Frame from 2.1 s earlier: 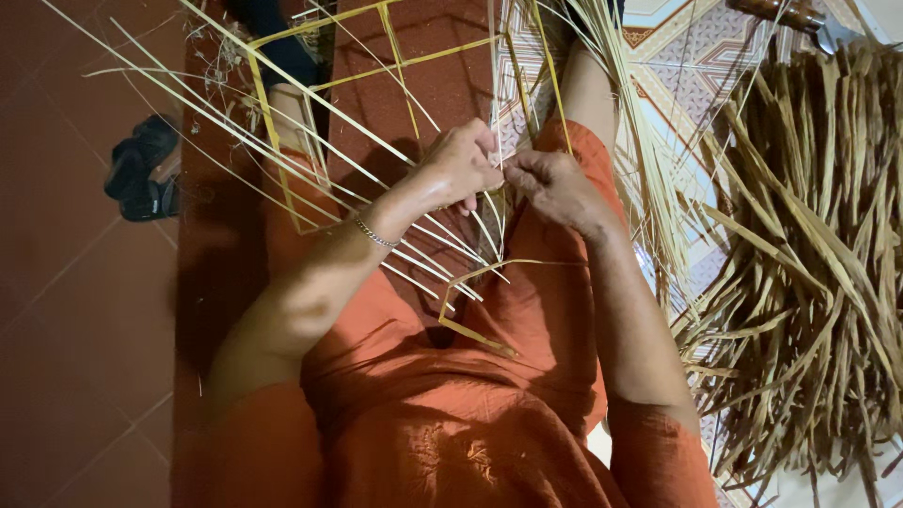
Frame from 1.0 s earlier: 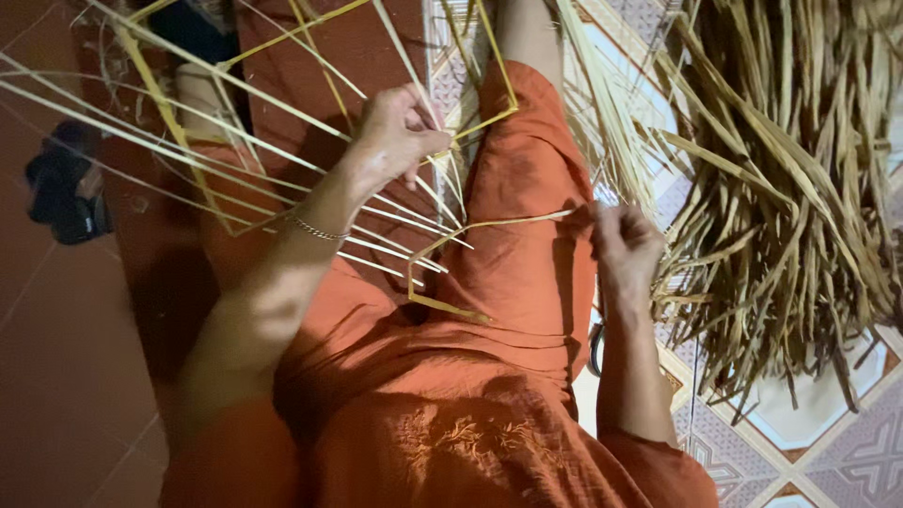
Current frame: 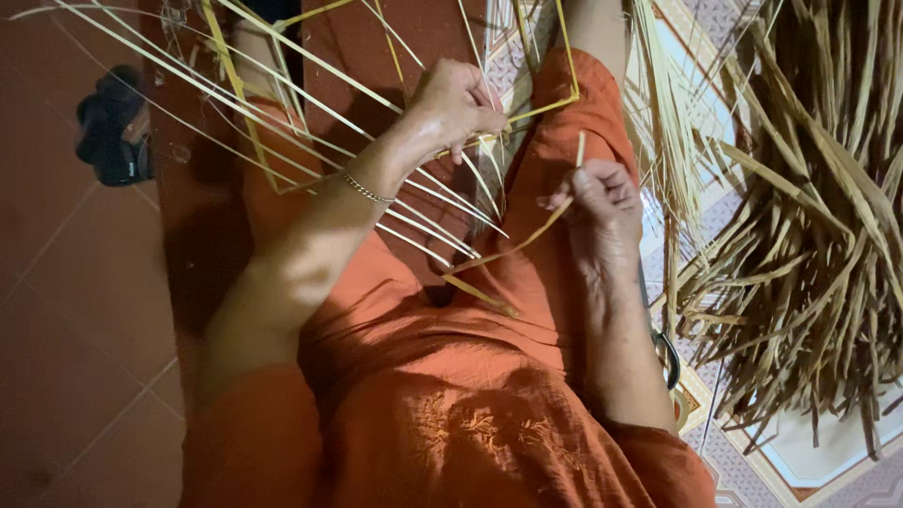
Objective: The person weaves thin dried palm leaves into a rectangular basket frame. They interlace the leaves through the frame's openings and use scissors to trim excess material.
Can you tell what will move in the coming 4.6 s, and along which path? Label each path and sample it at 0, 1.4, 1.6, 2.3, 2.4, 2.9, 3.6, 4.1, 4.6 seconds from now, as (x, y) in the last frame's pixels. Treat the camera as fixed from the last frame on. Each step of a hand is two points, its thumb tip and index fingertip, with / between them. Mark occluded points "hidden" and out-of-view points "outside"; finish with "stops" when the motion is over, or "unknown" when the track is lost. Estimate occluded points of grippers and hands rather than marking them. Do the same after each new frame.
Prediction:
yellow rectangular basket frame: (395, 59) (390, 43) (392, 37) (391, 34) (390, 34) (389, 30) (392, 35) (386, 32) (384, 29)
flat brown dried leaf strip: (511, 251) (455, 224) (454, 223) (477, 224) (473, 232) (486, 231) (561, 106) outside outside
left hand: (497, 121)/(491, 113) (498, 122)/(493, 121) (497, 119)/(492, 118) (493, 120)/(493, 114) (494, 120)/(493, 113) (498, 115)/(494, 106) (496, 122)/(506, 116) (494, 123)/(489, 94) (498, 130)/(499, 116)
right hand: (583, 174)/(584, 175) (497, 132)/(511, 133) (487, 159)/(495, 156) (490, 162)/(477, 168) (494, 169)/(490, 171) (520, 181)/(514, 179) (592, 125)/(604, 116) outside (538, 129)/(535, 123)

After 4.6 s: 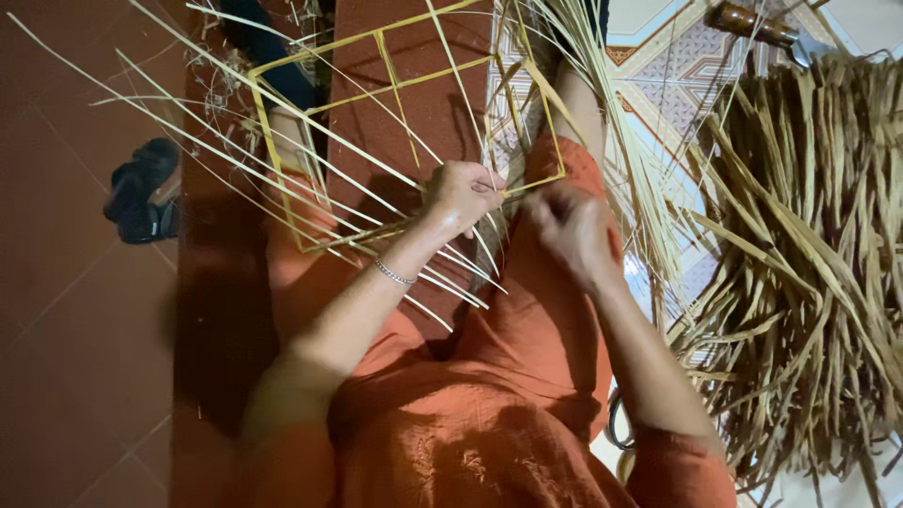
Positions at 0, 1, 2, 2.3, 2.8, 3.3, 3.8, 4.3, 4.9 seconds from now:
flat brown dried leaf strip: (543, 85) (533, 156) (562, 137) (527, 92) (519, 130) (543, 239) (625, 91) (524, 63) (526, 204)
left hand: (500, 197)/(501, 185) (506, 198)/(500, 193) (505, 199)/(506, 185) (503, 194)/(503, 193) (501, 200)/(501, 213) (510, 189)/(506, 192) (508, 206)/(509, 178) (505, 203)/(496, 204) (481, 181)/(477, 159)
right hand: (535, 197)/(532, 191) (527, 248)/(539, 250) (581, 35)/(549, 69) (545, 4)/(516, 39) (521, 220)/(522, 198) (551, 236)/(552, 231) (556, 116)/(547, 103) (520, 127)/(530, 107) (530, 218)/(540, 218)

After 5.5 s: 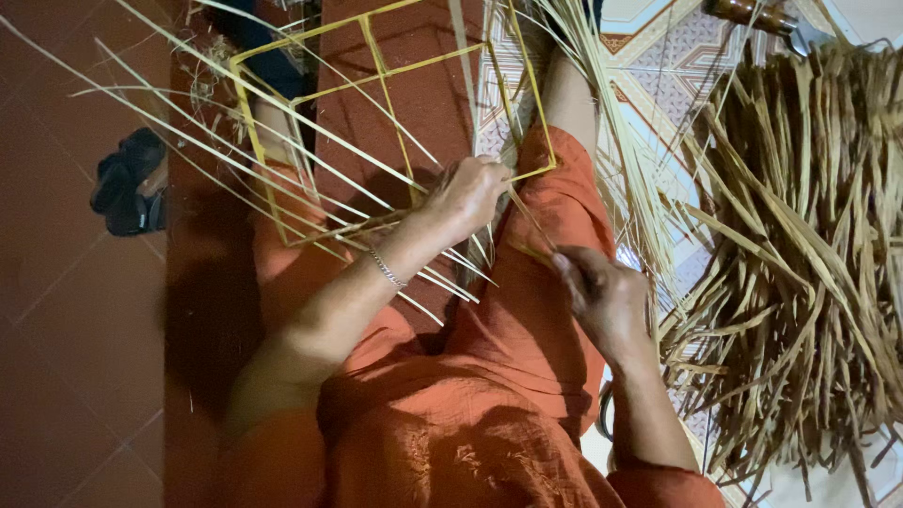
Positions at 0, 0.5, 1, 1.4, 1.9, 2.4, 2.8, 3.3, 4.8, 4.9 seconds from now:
flat brown dried leaf strip: (536, 230) (592, 272) (592, 272) (592, 272) (592, 272) (592, 272) (592, 272) (592, 272) (553, 242) (560, 219)
thin pale palm strip: hidden hidden hidden hidden (664, 272) (727, 298) (564, 178) (524, 125) (499, 88) (495, 86)
left hand: (504, 178)/(505, 183) (492, 183)/(493, 187) (498, 183)/(497, 186) (495, 185)/(494, 186) (498, 181)/(497, 182) (499, 182)/(499, 184) (496, 183)/(500, 195) (510, 177)/(515, 166) (507, 157)/(504, 159) (504, 158)/(507, 156)
right hand: (559, 258)/(561, 252) (606, 293)/(605, 290) (655, 223)/(658, 221) (654, 244)/(661, 233) (710, 385)/(712, 376) (857, 434)/(858, 444) (551, 277)/(552, 274) (515, 230)/(518, 230) (559, 258)/(555, 259) (573, 230)/(558, 236)

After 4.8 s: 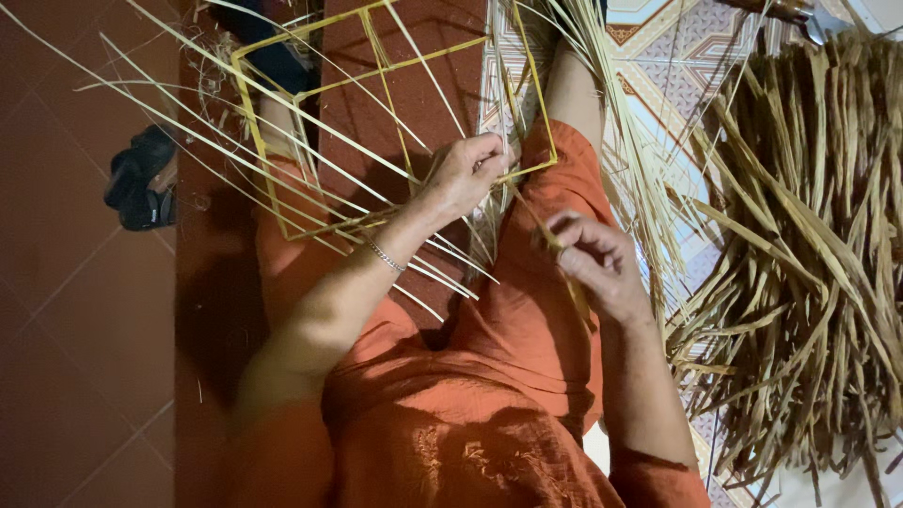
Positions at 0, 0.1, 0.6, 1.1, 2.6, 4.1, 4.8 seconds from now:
flat brown dried leaf strip: (553, 243) (559, 221) (549, 102) (531, 161) (518, 203) (535, 114) (528, 203)
thin pale palm strip: (499, 85) (495, 82) (453, 73) (453, 76) (450, 67) (497, 69) (463, 68)
left hand: (508, 154)/(505, 157) (505, 156)/(508, 153) (511, 174)/(502, 159) (502, 171)/(500, 168) (506, 162)/(511, 164) (511, 182)/(515, 188) (517, 182)/(513, 161)
right hand: (560, 258)/(556, 258) (573, 230)/(559, 236) (569, 25)/(529, 66) (566, 67)/(563, 102) (531, 214)/(530, 219) (524, 205)/(531, 178) (535, 230)/(546, 229)

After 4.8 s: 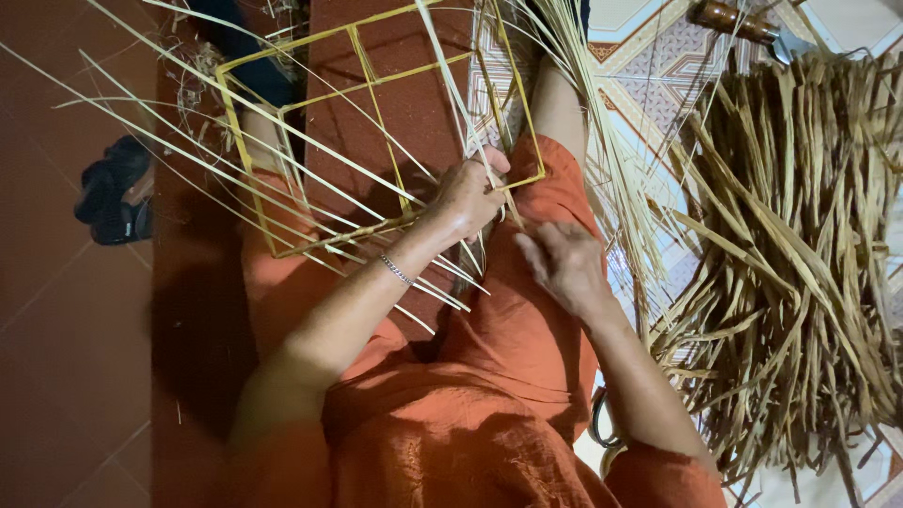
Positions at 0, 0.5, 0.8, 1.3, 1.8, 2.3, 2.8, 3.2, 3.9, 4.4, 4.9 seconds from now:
yellow rectangular basket frame: (380, 119) (387, 116) (385, 112) (379, 115) (378, 117) (379, 117) (378, 124) (388, 131) (391, 133) (382, 128) (381, 126)
flat brown dried leaf strip: (515, 214) (587, 167) (542, 130) (518, 199) (539, 181) (518, 94) (518, 201) (538, 235) (545, 283) stops
thin pale palm strip: (451, 85) (451, 82) (455, 77) (490, 82) (432, 85) (418, 79) (421, 88) (394, 97) (353, 58) (358, 56) (352, 49)
bundle of thin pale palm strips: (614, 155) (614, 155) (614, 155) (614, 155) (614, 155) (614, 155) (614, 155) (614, 155) (614, 155) (678, 148) (813, 147)
left hand: (504, 194)/(500, 173) (502, 198)/(498, 180) (508, 190)/(509, 173) (502, 193)/(507, 196) (508, 187)/(505, 158) (504, 190)/(504, 185) (500, 194)/(507, 187) (470, 217)/(471, 203) (509, 188)/(517, 184) (505, 186)/(515, 183) (514, 187)/(516, 180)
right hand: (522, 241)/(533, 240) (619, 101)/(597, 124) (545, 64)/(526, 83) (531, 196)/(531, 190) (559, 182)/(536, 182) (571, 55)/(526, 90) (524, 213)/(533, 214) (550, 257)/(575, 269) (670, 230)/(674, 230) (602, 188)/(632, 165) (674, 175)/(676, 170)

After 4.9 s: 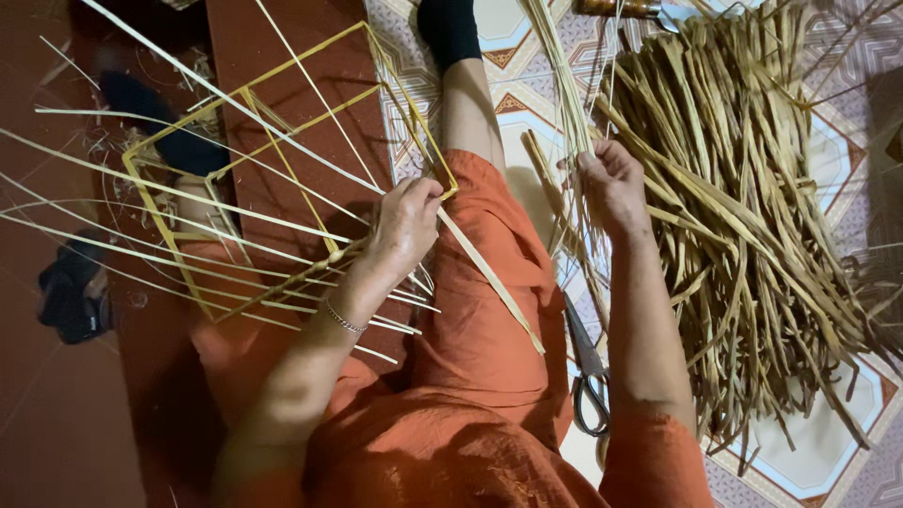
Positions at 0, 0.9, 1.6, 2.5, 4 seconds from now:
thin pale palm strip: (240, 106) (215, 74) stops
bundle of thin pale palm strips: (571, 113) (534, 57) (525, 59) (589, 42) (579, 126)
thin pale palm strip: hidden (440, 36) (456, 54) outside (336, 114)
left hand: (436, 198)/(436, 191) (471, 53)/(477, 62) (477, 34)/(471, 27) outside (414, 177)/(422, 170)
right hand: (584, 154)/(585, 150) (585, 193)/(587, 186) (580, 196)/(575, 192) (603, 142)/(601, 145) (479, 249)/(460, 250)

